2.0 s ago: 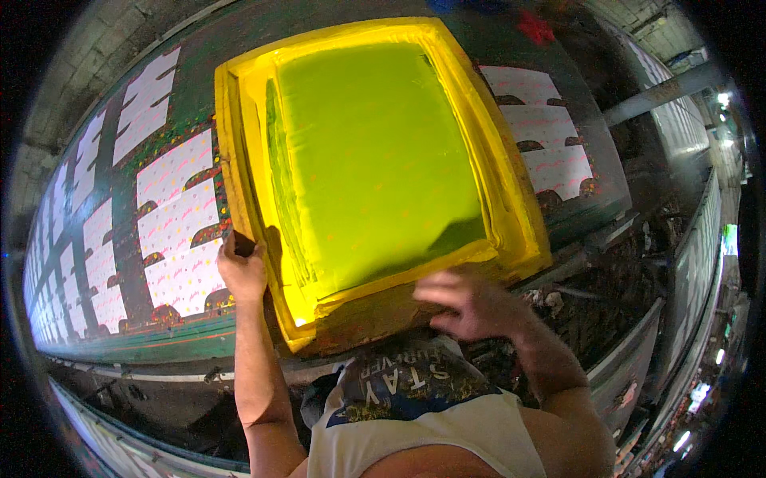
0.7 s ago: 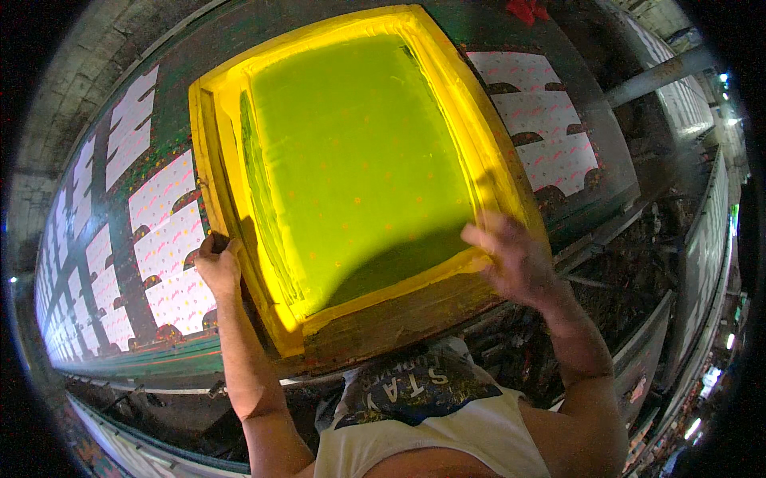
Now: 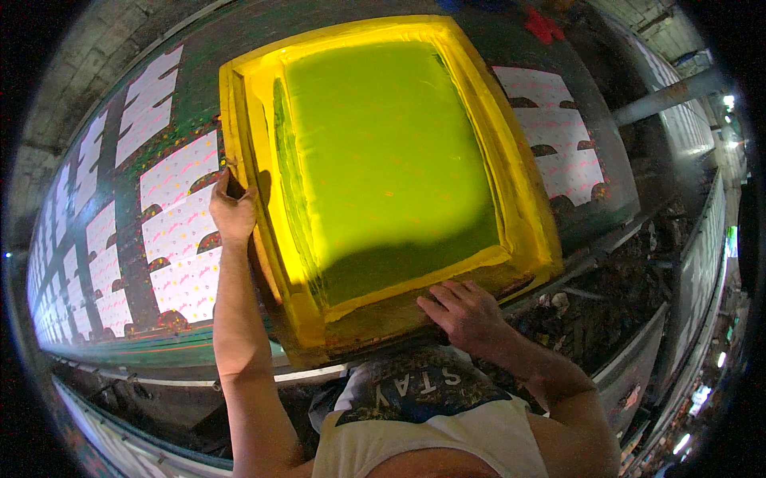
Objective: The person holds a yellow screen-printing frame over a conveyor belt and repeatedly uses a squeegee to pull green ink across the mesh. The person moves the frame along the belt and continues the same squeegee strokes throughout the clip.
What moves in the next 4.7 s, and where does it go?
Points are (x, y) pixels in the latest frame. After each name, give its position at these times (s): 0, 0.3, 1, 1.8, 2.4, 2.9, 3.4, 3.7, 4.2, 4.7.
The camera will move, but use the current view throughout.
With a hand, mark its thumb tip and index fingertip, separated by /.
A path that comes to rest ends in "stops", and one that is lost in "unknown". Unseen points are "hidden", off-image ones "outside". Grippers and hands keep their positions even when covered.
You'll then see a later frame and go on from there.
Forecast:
yellow screen-printing frame: (383, 179) (380, 177) (373, 171) (380, 185) (389, 176) (379, 170) (394, 169) (394, 171) (441, 155) (531, 134)
wooden squeegee: (419, 305) (410, 251) (359, 40) (399, 155) (427, 293) (434, 298) (427, 303) (425, 304) (468, 289) (560, 247)
left hand: (250, 185)/(227, 169) (250, 186)/(229, 170) (245, 195)/(225, 178) (247, 179)/(228, 166) (256, 186)/(229, 177) (244, 197)/(229, 206) (243, 207)/(233, 208) (241, 216)/(233, 216) (247, 195)/(247, 192) (415, 155)/(408, 154)
right hand: (436, 312)/(425, 299) (418, 252)/(406, 236) (375, 41)/(354, 31) (416, 155)/(403, 150) (429, 302)/(425, 277) (510, 253)/(496, 234) (518, 194)/(524, 159) (523, 190)/(524, 161) (549, 172)/(548, 147) (600, 163)/(600, 146)

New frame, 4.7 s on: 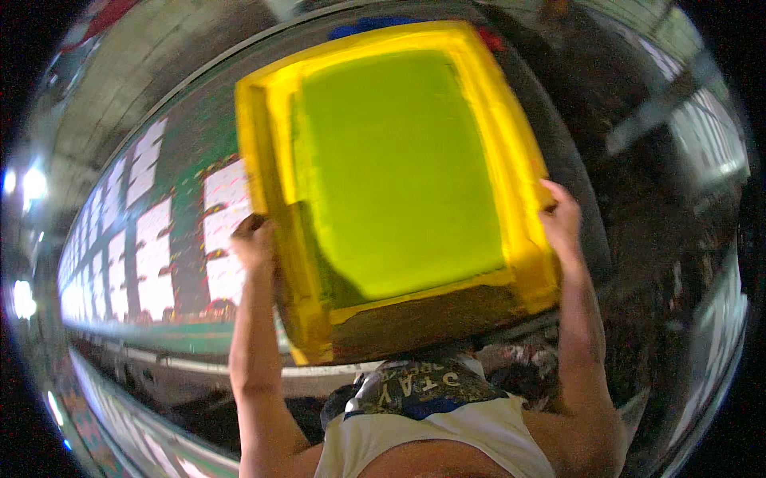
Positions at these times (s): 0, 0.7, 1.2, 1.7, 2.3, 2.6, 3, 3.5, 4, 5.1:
yellow screen-printing frame: (397, 185) (430, 183) (420, 185) (423, 186) (428, 188) (428, 204) (436, 202) (426, 203) (423, 201) (396, 180)
wooden squeegee: (429, 320) (460, 312) (467, 310) (475, 298) (477, 302) (457, 316) (454, 322) (460, 322) (463, 327) (412, 78)
left hand: (269, 222)/(267, 221) (310, 213)/(302, 206) (318, 216)/(306, 209) (327, 212)/(311, 209) (327, 211)/(313, 205) (312, 212)/(304, 203) (306, 214)/(297, 206) (311, 215)/(302, 207) (314, 220)/(303, 210) (318, 209)/(308, 210)
right hand: (540, 207)/(540, 181) (565, 208)/(564, 180) (540, 269)/(531, 243) (501, 302)/(473, 289) (497, 313)/(470, 298) (489, 331)/(468, 314) (472, 332)/(461, 313) (473, 325)/(461, 307) (470, 328)/(460, 310) (427, 74)/(409, 66)

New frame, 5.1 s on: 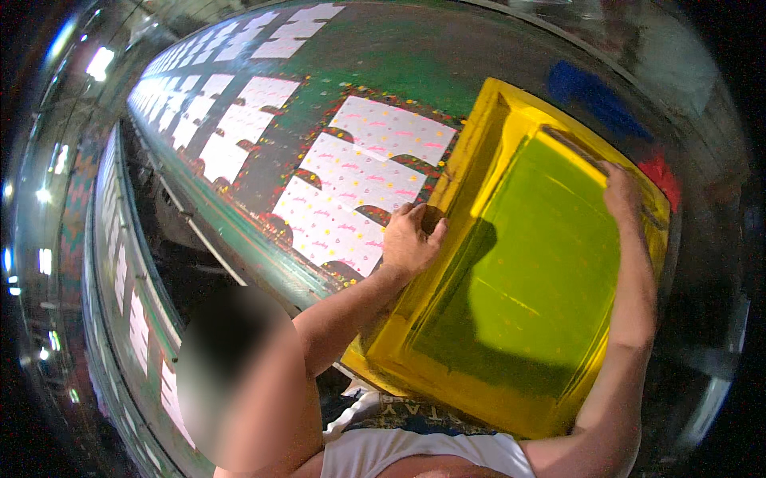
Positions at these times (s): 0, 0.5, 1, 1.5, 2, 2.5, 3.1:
yellow screen-printing frame: (527, 263) (535, 268) (536, 296) (522, 281) stops
wooden squeegee: (598, 171) (600, 186) (529, 327) (490, 388) (461, 401) hidden hidden
left hand: (440, 222)/(430, 212) (437, 219)/(426, 210) (431, 199)/(424, 197) (370, 249)/(365, 217) (176, 279)/(163, 270) (181, 343)/(171, 339) (185, 344)/(175, 341)
right hand: (614, 183)/(605, 160) (607, 200)/(602, 181) (539, 342)/(532, 322) (461, 412)/(488, 387) (416, 384)/(426, 365) (304, 321)/(290, 310) (256, 254)/(244, 256)

